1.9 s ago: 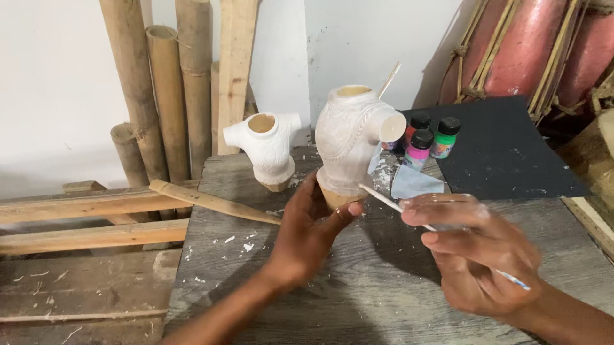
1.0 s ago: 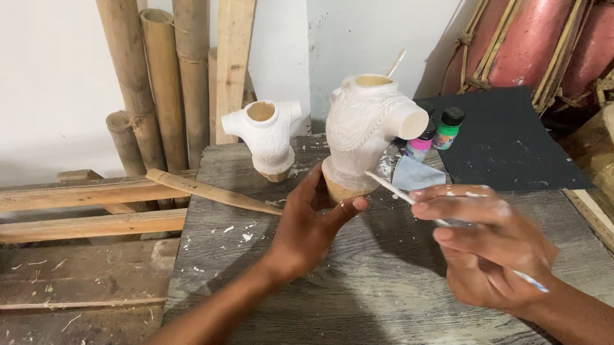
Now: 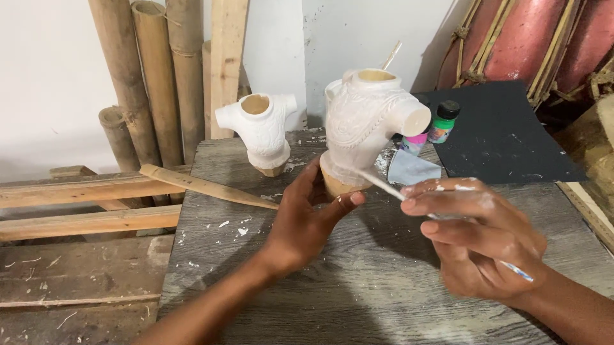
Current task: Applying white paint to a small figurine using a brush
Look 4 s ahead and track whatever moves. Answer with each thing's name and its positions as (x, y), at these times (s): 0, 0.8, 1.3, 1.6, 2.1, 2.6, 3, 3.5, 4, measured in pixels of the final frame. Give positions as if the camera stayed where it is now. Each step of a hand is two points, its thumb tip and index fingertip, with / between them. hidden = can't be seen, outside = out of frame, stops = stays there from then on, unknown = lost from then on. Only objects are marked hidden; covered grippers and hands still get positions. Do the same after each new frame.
large white carved torso figurine: (359, 129) (359, 129) (360, 131) (362, 130) (362, 132) (363, 132) (366, 132) stops
thin blue paintbrush coated in white paint: (434, 217) (434, 219) (423, 233) (439, 223) (419, 238) (424, 237) (430, 238) (420, 242) (410, 239)
right hand: (449, 233)/(436, 228) (442, 228)/(426, 231) (422, 242)/(414, 247) (452, 227)/(421, 234) (404, 246)/(405, 252) (422, 244)/(403, 245) (424, 240)/(408, 246) (415, 247)/(399, 253) (401, 249)/(392, 248)

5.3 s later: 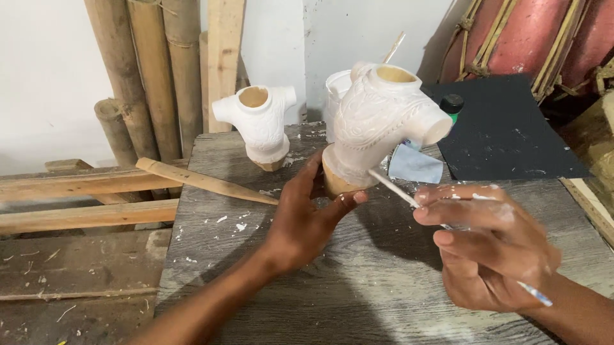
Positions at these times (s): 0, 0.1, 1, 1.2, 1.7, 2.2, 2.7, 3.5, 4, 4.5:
thin blue paintbrush coated in white paint: (448, 227) (446, 229) (454, 220) (450, 218) (435, 221) (432, 223) (431, 218) (428, 221) (418, 217) (416, 218)
left hand: (366, 194)/(352, 154) (366, 194)/(352, 153) (367, 196)/(351, 153) (365, 195)/(351, 158) (365, 195)/(349, 151) (367, 198)/(346, 150) (367, 198)/(338, 146) stops
right hand: (459, 235)/(437, 238) (456, 242)/(432, 241) (470, 233)/(460, 231) (465, 232)/(460, 230) (448, 236)/(436, 230) (448, 240)/(432, 232) (446, 232)/(427, 229) (441, 234)/(428, 231) (421, 224)/(408, 227) (422, 227)/(406, 229)

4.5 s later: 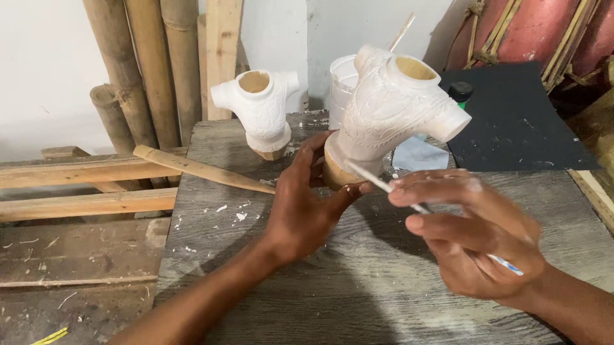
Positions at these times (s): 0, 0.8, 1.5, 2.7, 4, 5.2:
large white carved torso figurine: (378, 117) (377, 116) (376, 114) (368, 110) (360, 108) (356, 108)
thin blue paintbrush coated in white paint: (423, 210) (431, 206) (425, 223) (443, 220) (448, 212) (443, 214)
left hand: (368, 191)/(338, 134) (368, 186)/(342, 136) (368, 187)/(340, 134) (367, 180)/(350, 146) (365, 177)/(348, 148) (362, 176)/(342, 139)
right hand: (429, 219)/(412, 221) (443, 224)/(431, 217) (423, 224)/(407, 234) (439, 222)/(422, 227) (441, 212)/(421, 220) (447, 211)/(427, 221)

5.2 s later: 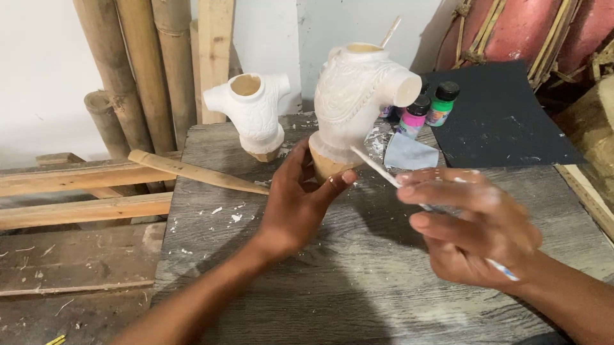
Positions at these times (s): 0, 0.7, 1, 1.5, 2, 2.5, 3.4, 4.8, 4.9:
large white carved torso figurine: (345, 109) (316, 90) (315, 90) (319, 91) (316, 92) (314, 94) (322, 94) (344, 109) (343, 112)
thin blue paintbrush coated in white paint: (430, 209) (451, 97) (416, 63) (393, 71) (398, 41) (425, 35) (441, 61) (521, 98) (516, 106)
left hand: (352, 175)/(333, 140) (334, 164)/(309, 130) (334, 164)/(308, 131) (336, 162)/(314, 132) (334, 164)/(318, 134) (332, 166)/(326, 133) (339, 169)/(334, 134) (351, 170)/(345, 154) (351, 170)/(344, 156)
right hand: (434, 206)/(414, 216) (445, 92)/(466, 93) (399, 65)/(419, 40) (390, 89)/(382, 99) (418, 12)/(407, 35) (476, 2)/(457, 21) (459, 50)/(465, 56) (543, 102)/(580, 101) (531, 103)/(542, 110)

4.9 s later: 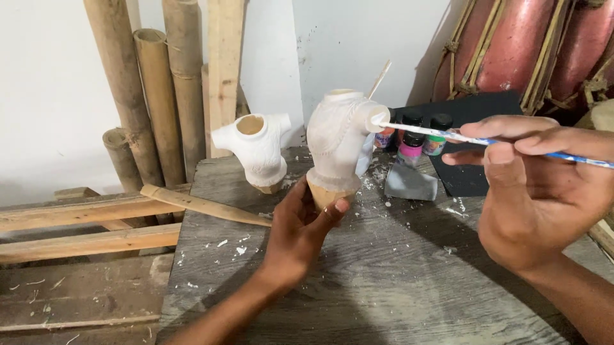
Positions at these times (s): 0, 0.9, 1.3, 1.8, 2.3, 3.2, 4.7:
thin blue paintbrush coated in white paint: (488, 143) (480, 151) (478, 154) (477, 150) (478, 151) (476, 153) (472, 169)
right hand: (500, 140)/(513, 145) (487, 153)/(497, 147) (485, 159)/(493, 152) (487, 156)/(487, 152) (496, 159)/(495, 153) (491, 165)/(481, 154) (481, 180)/(483, 176)

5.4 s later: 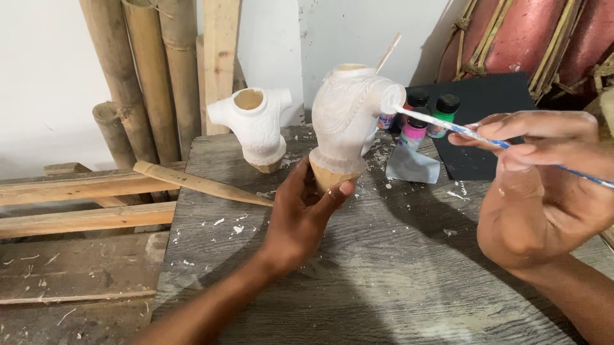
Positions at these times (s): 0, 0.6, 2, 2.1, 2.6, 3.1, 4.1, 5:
thin blue paintbrush coated in white paint: (502, 145) (503, 141) (495, 151) (500, 154) (515, 143) (497, 163) (490, 167) (500, 167)
right hand: (515, 156)/(517, 153) (513, 148)/(510, 143) (501, 159)/(505, 164) (507, 169)/(511, 162) (519, 151)/(516, 156) (493, 161)/(498, 177) (480, 169)/(482, 182) (501, 185)/(500, 184)

